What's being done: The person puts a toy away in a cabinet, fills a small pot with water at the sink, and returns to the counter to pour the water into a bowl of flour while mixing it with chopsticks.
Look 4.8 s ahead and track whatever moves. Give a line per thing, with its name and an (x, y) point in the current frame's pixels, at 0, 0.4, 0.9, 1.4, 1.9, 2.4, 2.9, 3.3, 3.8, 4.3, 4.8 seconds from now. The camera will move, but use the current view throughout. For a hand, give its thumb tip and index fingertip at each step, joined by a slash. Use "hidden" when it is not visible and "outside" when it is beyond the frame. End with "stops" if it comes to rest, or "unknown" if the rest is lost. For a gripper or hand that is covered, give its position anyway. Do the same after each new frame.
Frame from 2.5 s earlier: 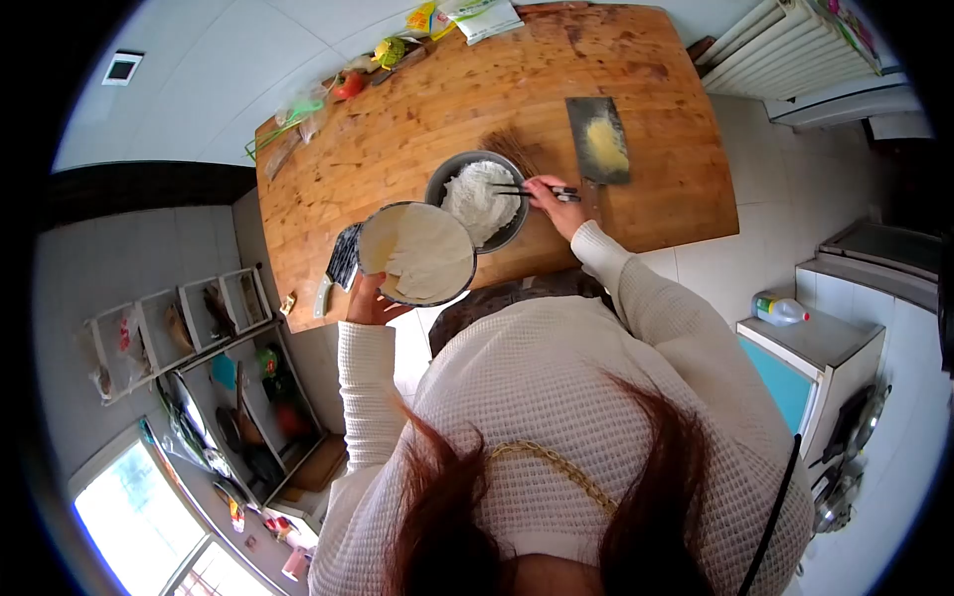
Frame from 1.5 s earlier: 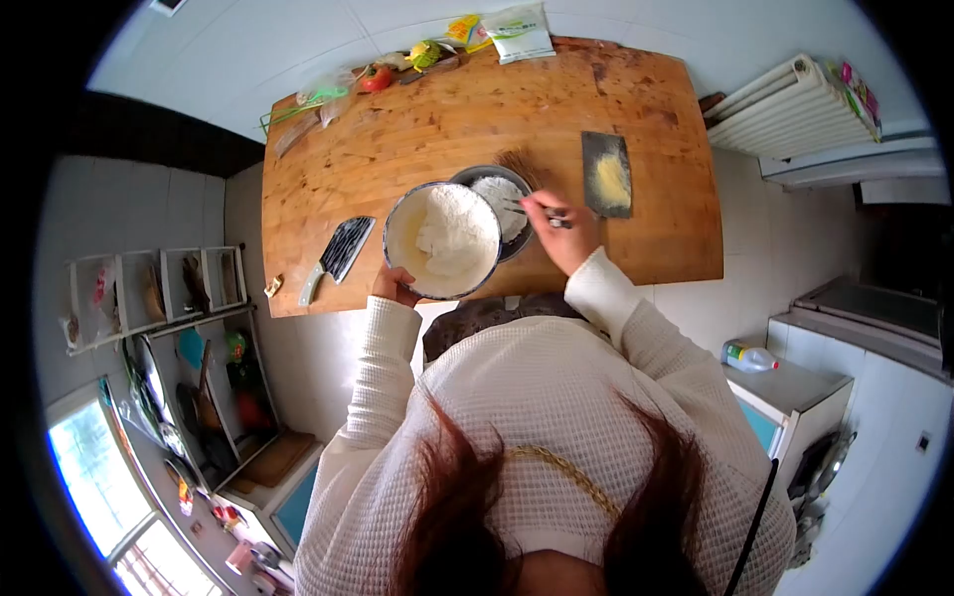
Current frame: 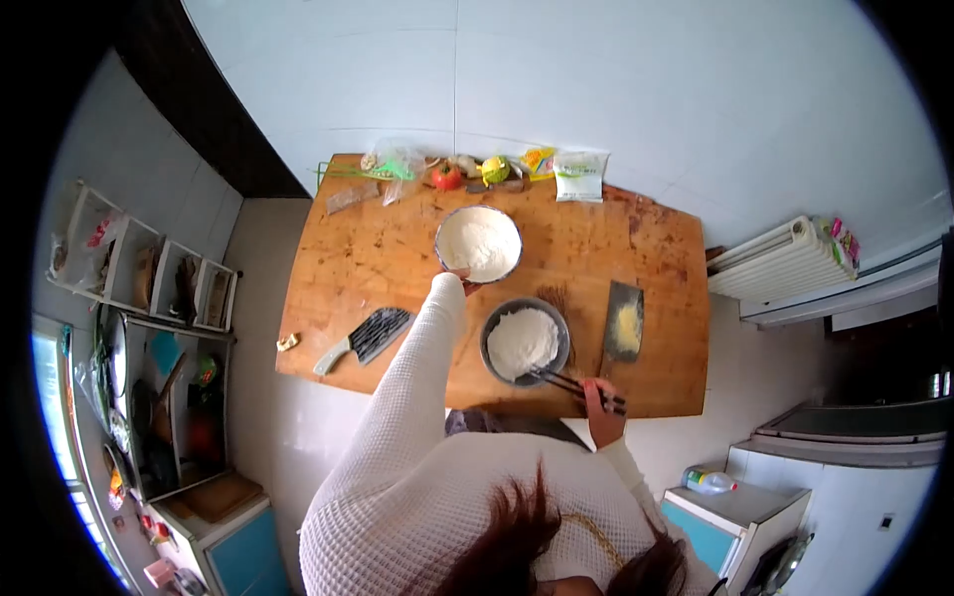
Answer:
white enamel flour bowl: (479, 244) (510, 209) stops
pair of black chopsticks: (578, 389) (586, 388) (572, 369) (564, 361) (573, 367) (569, 348) (560, 352) (634, 396) hidden hidden hidden
yellow-green durian toy: (495, 170) (495, 170) (495, 170) (465, 187) (423, 213) (441, 380) (507, 435) (671, 441) (779, 491) (816, 439) (848, 423)
left hand: (470, 268)/(456, 255) (511, 236)/(504, 230) (480, 173)/(474, 170) (498, 164)/(499, 166) (398, 203)/(402, 208) (415, 384)/(422, 389) (486, 447)/(490, 448) (661, 428)/(657, 429) (775, 505)/(785, 482) (815, 446)/(820, 430) (848, 430)/(849, 418)
right hand: (589, 384)/(582, 384) (595, 387)/(590, 386) (583, 370)/(579, 369) (579, 370)/(573, 372) (592, 372)/(585, 372) (562, 363)/(564, 354) (552, 372)/(547, 362) (675, 466)/(686, 431) (780, 502)/(773, 488) (817, 446)/(808, 438) (846, 430)/(841, 423)

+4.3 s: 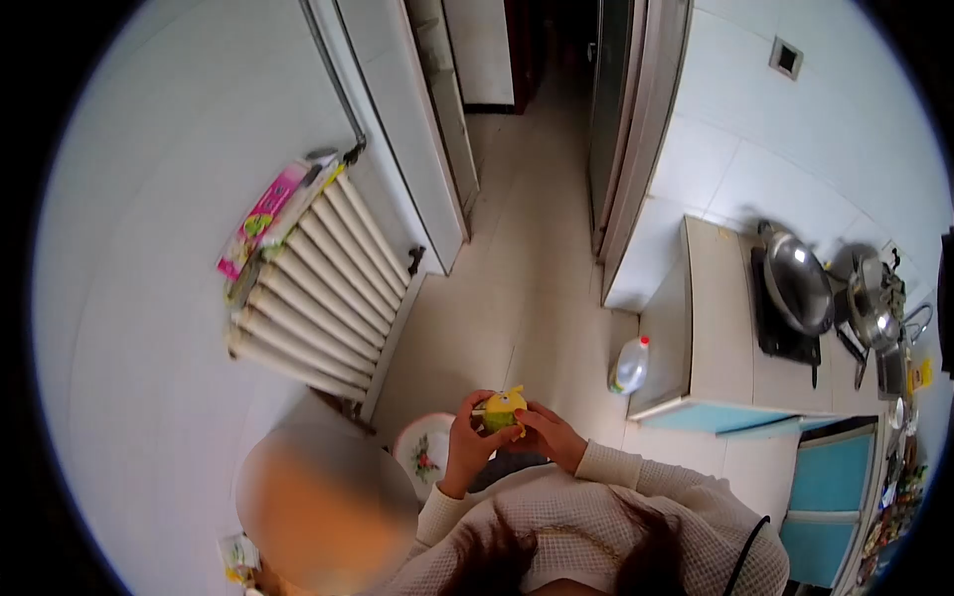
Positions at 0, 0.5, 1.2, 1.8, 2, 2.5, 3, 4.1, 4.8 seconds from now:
yellow-green durian toy: (502, 411) (558, 194) (499, 99) (453, 17) (434, 7) (426, 9) (428, 9) hidden hidden
left hand: (513, 427)/(490, 395) (569, 205)/(552, 189) (506, 107)/(495, 97) (456, 26)/(442, 17) (437, 14)/(425, 5) (425, 19)/(419, 12) (455, 30)/(450, 22) (502, 212)/(485, 230) (674, 503)/(667, 500)
right hand: (521, 409)/(509, 407) (573, 200)/(560, 207) (500, 107)/(499, 112) (459, 21)/(456, 18) (439, 12)/(436, 7) (432, 19)/(429, 9) (441, 17)/(438, 9) (450, 282)/(437, 301) (534, 486)/(533, 497)

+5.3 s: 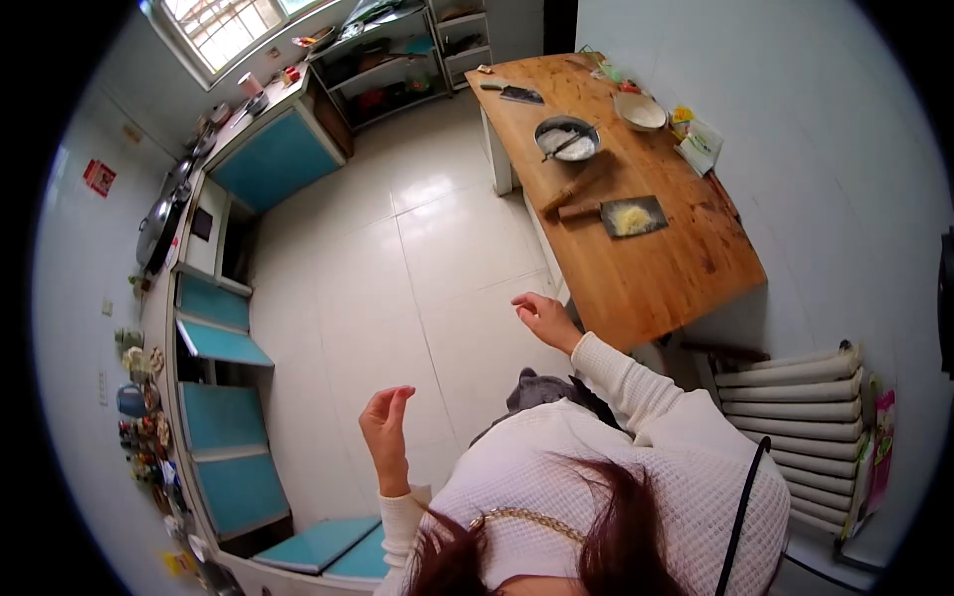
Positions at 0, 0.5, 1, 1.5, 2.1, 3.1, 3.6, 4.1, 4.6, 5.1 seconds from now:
pair of black chopsticks: (563, 145) (563, 145) (575, 157) (473, 34) (312, 81) (262, 76) (277, 68) (263, 83) (224, 171) (186, 258)
small steel saucepan: (256, 104) (256, 104) (256, 104) (256, 104) (256, 104) (256, 104) (255, 104) (262, 97) (283, 103) (253, 224)
left hand: (401, 393)/(408, 392) (339, 210)/(344, 213) (347, 121)/(351, 123) (364, 68)/(367, 71) (277, 108)/(290, 106) (227, 113)/(230, 114) (238, 118)/(234, 117) (247, 109)/(248, 111) (246, 119)/(255, 121) (226, 199)/(234, 198)
right hand: (521, 309)/(517, 303) (566, 155)/(565, 149) (574, 152)/(577, 154) (483, 27)/(479, 29) (309, 76)/(308, 84) (260, 72)/(258, 80) (280, 63)/(278, 70) (269, 75)/(268, 81) (225, 167)/(232, 168) (184, 265)/(191, 261)

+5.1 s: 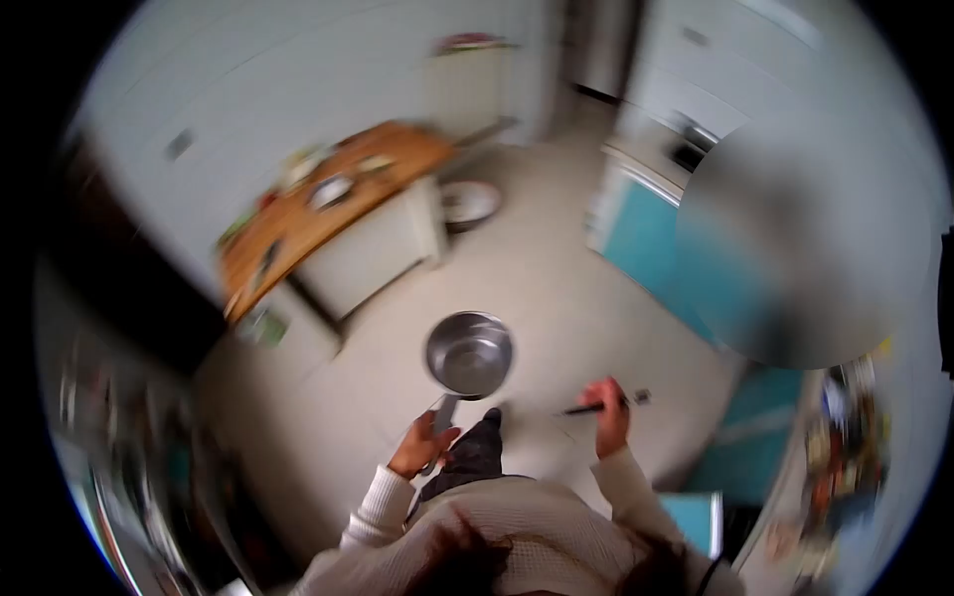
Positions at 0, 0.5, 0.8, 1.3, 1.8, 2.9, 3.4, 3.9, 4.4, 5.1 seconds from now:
pair of black chopsticks: (602, 405) (694, 341) (739, 318) (790, 281) (843, 260) hidden hidden hidden hidden hidden
small steel saucepan: (470, 355) (602, 250) (676, 242) (747, 241) (803, 235) (818, 265) (832, 279) (829, 281) (832, 279) (831, 263)
chrome faucet lever: hidden hidden hidden hidden (857, 218) (850, 283) (852, 283) (853, 285) (853, 287) hidden
left hand: (458, 428)/(450, 426) (571, 278)/(564, 278) (656, 260)/(650, 259) (732, 239)/(727, 237) (790, 226)/(784, 227) (818, 267)/(816, 263) (836, 272)/(831, 273) (833, 274)/(829, 274) (834, 274)/(827, 277) (826, 267)/(821, 269)
right hand: (609, 382)/(593, 387) (706, 326)/(686, 328) (752, 309)/(735, 307) (801, 278)/(789, 278) (849, 257)/(844, 260) (848, 291)/(852, 287) (847, 291)/(847, 289) (848, 288)/(846, 292) (846, 291)/(846, 300) (863, 294)/(856, 298)

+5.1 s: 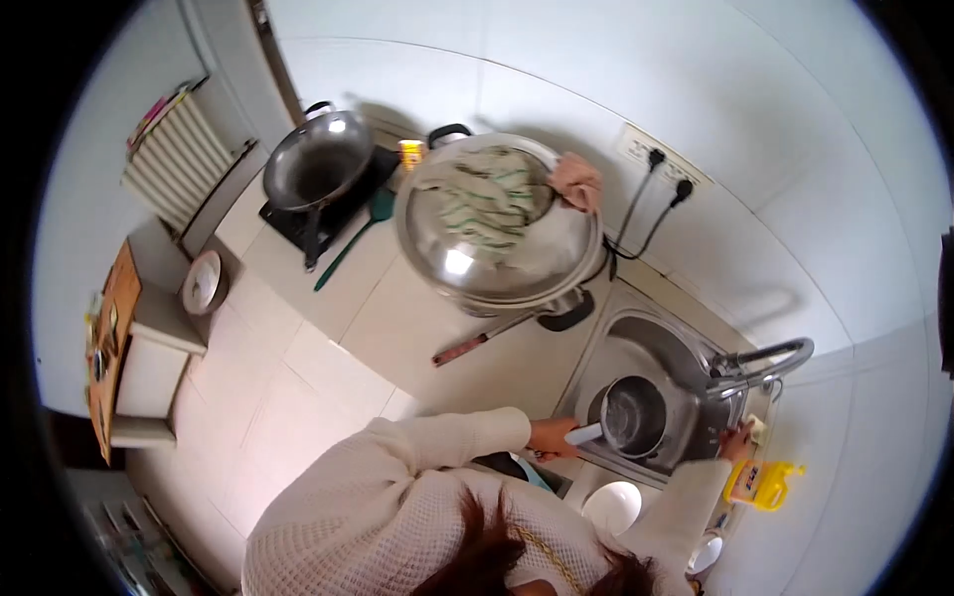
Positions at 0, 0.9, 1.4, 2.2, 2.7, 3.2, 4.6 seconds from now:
pair of black chopsticks: hidden (165, 368) (110, 359) (81, 364) (94, 360) (92, 366) (92, 372)
small steel saucepan: (629, 416) (162, 434) (115, 447) (81, 409) (77, 385) (78, 376) (78, 375)
left hand: (581, 453)/(578, 441) (187, 492)/(191, 490) (130, 464)/(134, 469) (88, 423)/(92, 427) (82, 397)/(85, 401) stops
right hand: (751, 421)/(735, 420) (162, 355)/(165, 357) (108, 349)/(108, 352) (80, 363)/(79, 363) (94, 362)/(92, 360) (92, 366)/(91, 364) (91, 371)/(90, 371)

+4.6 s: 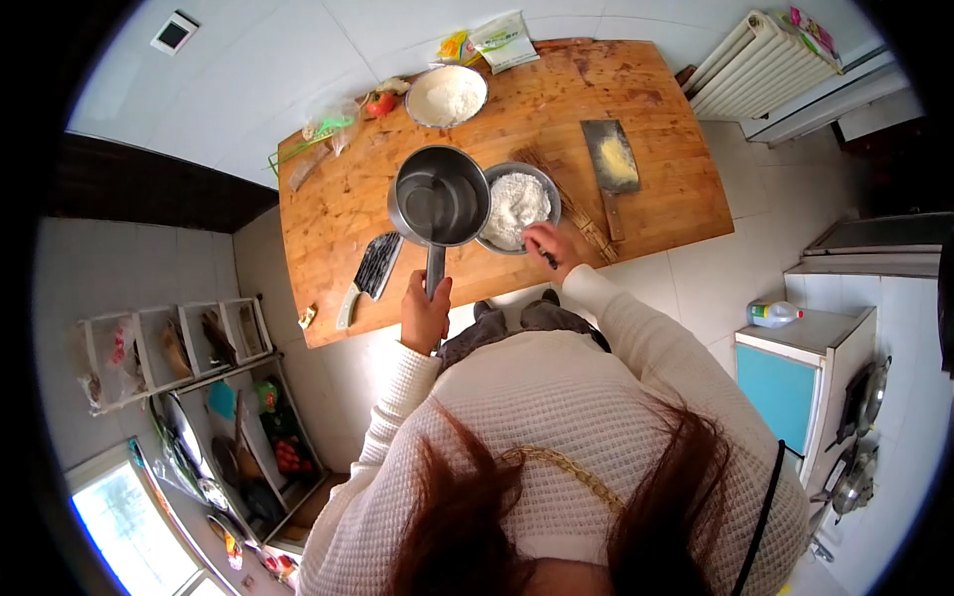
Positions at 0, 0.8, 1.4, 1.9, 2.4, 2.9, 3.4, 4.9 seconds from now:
pair of black chopsticks: (540, 249) (558, 236) (544, 253) (534, 255) (550, 247) (567, 232) (553, 218) (558, 216)
small steel saucepan: (440, 197) (461, 183) (463, 179) (458, 180) (470, 183) (451, 184) (437, 188) (440, 173)
left hand: (448, 278)/(441, 281) (463, 276)/(447, 272) (465, 275)/(447, 267) (460, 277)/(442, 270) (469, 280)/(450, 269) (456, 282)/(440, 275) (447, 282)/(429, 275) (449, 266)/(430, 261)
right hand: (529, 240)/(526, 236) (554, 236)/(551, 229) (537, 253)/(534, 248) (531, 254)/(528, 250) (541, 252)/(539, 247) (559, 228)/(556, 221) (548, 220)/(547, 214) (550, 218)/(547, 212)

